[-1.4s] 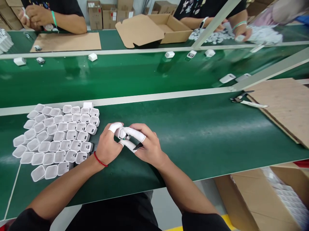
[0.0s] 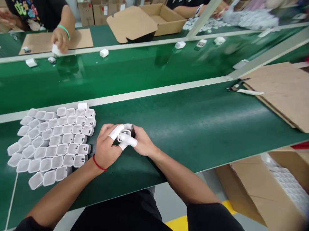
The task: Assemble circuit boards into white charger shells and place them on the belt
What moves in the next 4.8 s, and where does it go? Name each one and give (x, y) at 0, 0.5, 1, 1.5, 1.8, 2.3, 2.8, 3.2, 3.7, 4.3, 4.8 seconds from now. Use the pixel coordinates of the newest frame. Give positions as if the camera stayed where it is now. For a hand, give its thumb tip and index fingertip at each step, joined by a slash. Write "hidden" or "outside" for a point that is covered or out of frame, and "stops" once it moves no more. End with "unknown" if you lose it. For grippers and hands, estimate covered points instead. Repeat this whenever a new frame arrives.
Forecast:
white charger shell: (124, 136) (122, 132) (121, 128) (120, 128) (119, 127) (116, 125) (118, 126) (118, 126) (118, 126) (119, 126) (121, 129)
small circuit board: (124, 135) (122, 132) (120, 128) (119, 128) (119, 127) (116, 126) (118, 127) (119, 128) (118, 127) (119, 127) (121, 129)
black tweezers: (133, 132) (144, 112) (154, 113) (153, 117) (152, 118) (155, 129) (141, 141) (137, 144) (140, 145) (138, 142) (131, 144)
right hand: (116, 137)/(121, 135) (133, 111)/(130, 122) (161, 103)/(144, 111) (146, 120)/(144, 112) (147, 120)/(142, 113) (146, 127)/(144, 125) (130, 136)/(128, 132) (131, 139)/(124, 136) (131, 139)/(128, 136) (132, 133)/(126, 123) (123, 136)/(122, 122)

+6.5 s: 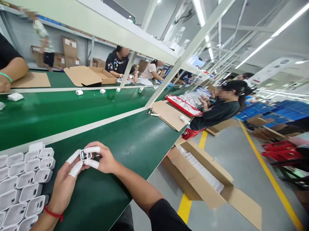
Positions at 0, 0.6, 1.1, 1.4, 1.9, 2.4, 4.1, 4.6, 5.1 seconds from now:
white charger shell: (86, 155) (93, 157) (87, 154) (83, 154) (83, 157) (78, 157) hidden hidden (102, 115)
small circuit board: (86, 155) (83, 159) hidden hidden hidden (77, 156) hidden hidden hidden
black tweezers: (97, 158) (99, 160) (113, 151) (102, 161) (98, 171) (103, 168) hidden hidden hidden
left hand: (83, 158)/(81, 153) (82, 159)/(81, 150) (79, 159)/(75, 150) (77, 158)/(72, 150) (80, 159)/(75, 152) (79, 155)/(72, 150) unknown
right hand: (82, 165)/(84, 153) (88, 163)/(85, 151) (109, 147)/(101, 148) (94, 163)/(91, 158) (93, 168)/(84, 164) (97, 164)/(92, 162) unknown

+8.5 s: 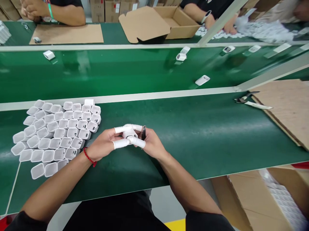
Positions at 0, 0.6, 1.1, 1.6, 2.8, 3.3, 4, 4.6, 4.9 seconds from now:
black tweezers: (143, 133) (169, 133) (150, 148) (143, 153) (139, 159) (158, 139) (141, 132) (145, 119) (147, 115)
white charger shell: (130, 134) (121, 129) (121, 129) (123, 130) (123, 130) (120, 130) (117, 140) (125, 92) (126, 75)
small circuit board: (126, 135) (122, 130) (124, 130) (127, 133) hidden (123, 131) hidden hidden hidden
left hand: (133, 142)/(138, 129) (124, 126)/(123, 120) (126, 127)/(124, 123) (125, 131)/(126, 124) (125, 133)/(127, 127) (124, 125)/(123, 125) (121, 128)/(123, 128) (123, 164)/(130, 166) (126, 170)/(134, 172)
right hand: (127, 139)/(124, 130) (192, 122)/(154, 123) (141, 144)/(137, 136) (134, 144)/(130, 134) (132, 148)/(124, 139) (159, 137)/(147, 128) (128, 128)/(131, 141) (129, 96)/(132, 98) (126, 85)/(126, 81)

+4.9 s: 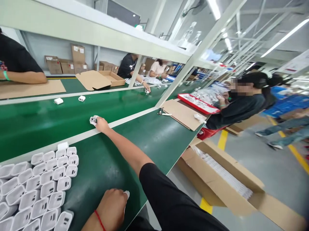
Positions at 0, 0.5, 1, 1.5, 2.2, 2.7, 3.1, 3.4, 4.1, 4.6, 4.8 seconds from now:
black tweezers: (116, 142) (117, 137) (117, 137) (115, 137) (116, 136) (116, 136) (115, 135) (115, 136) (86, 135) (61, 134) (71, 128)
white charger shell: (94, 121) (127, 112) stops
white charger shell: (63, 146) (63, 146) (63, 146) (61, 148) (61, 144) (78, 139) (115, 161) (121, 174) stops
small circuit board: hidden outside outside outside outside outside outside outside outside (7, 144) (25, 130)
left hand: (116, 205)/(124, 203) (121, 208)/(123, 202) outside/(86, 212) (62, 163)/(64, 160) (61, 151)/(59, 151) (83, 143)/(80, 133) (124, 166)/(115, 151) (132, 175)/(124, 165) (121, 181)/(120, 169) (119, 185)/(116, 179) (119, 178)/(119, 173)
right hand: (94, 123)/(94, 120) (114, 136)/(113, 131) (115, 137)/(113, 133) (115, 137)/(113, 133) (114, 137)/(113, 133) (114, 136)/(113, 132) (115, 136)/(113, 132) (115, 136)/(113, 132) (85, 133)/(83, 129) (56, 138)/(50, 141) (66, 134)/(62, 132)

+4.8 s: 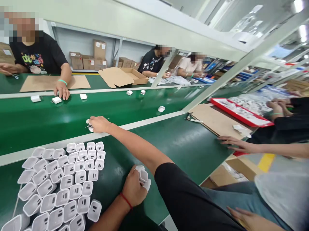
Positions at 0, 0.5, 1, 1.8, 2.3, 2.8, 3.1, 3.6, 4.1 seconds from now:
black tweezers: (98, 123) (163, 153) (175, 179) (171, 182) (165, 180) (154, 169) (156, 169) (154, 166) (172, 158)
white charger shell: (143, 176) (139, 168) (142, 168) (140, 169) (140, 168) (143, 168) (147, 169) (145, 168) (139, 163)
small circuit board: (90, 125) (168, 156) (183, 172) (174, 172) (170, 171) (164, 169) (168, 170) (160, 167) (160, 164)
left hand: (145, 182)/(145, 176) (146, 173)/(138, 161) (146, 172)/(142, 160) (143, 172)/(142, 159) (140, 172)/(142, 158) (141, 170)/(143, 159) (149, 171)/(146, 160) (146, 171)/(143, 159) (141, 163)/(135, 152)
right hand: (93, 128)/(90, 126) (149, 150)/(146, 141) (156, 174)/(161, 164) (151, 175)/(157, 165) (149, 174)/(151, 165) (143, 172)/(138, 157) (148, 172)/(139, 166) (146, 170)/(137, 163) (180, 150)/(161, 156)

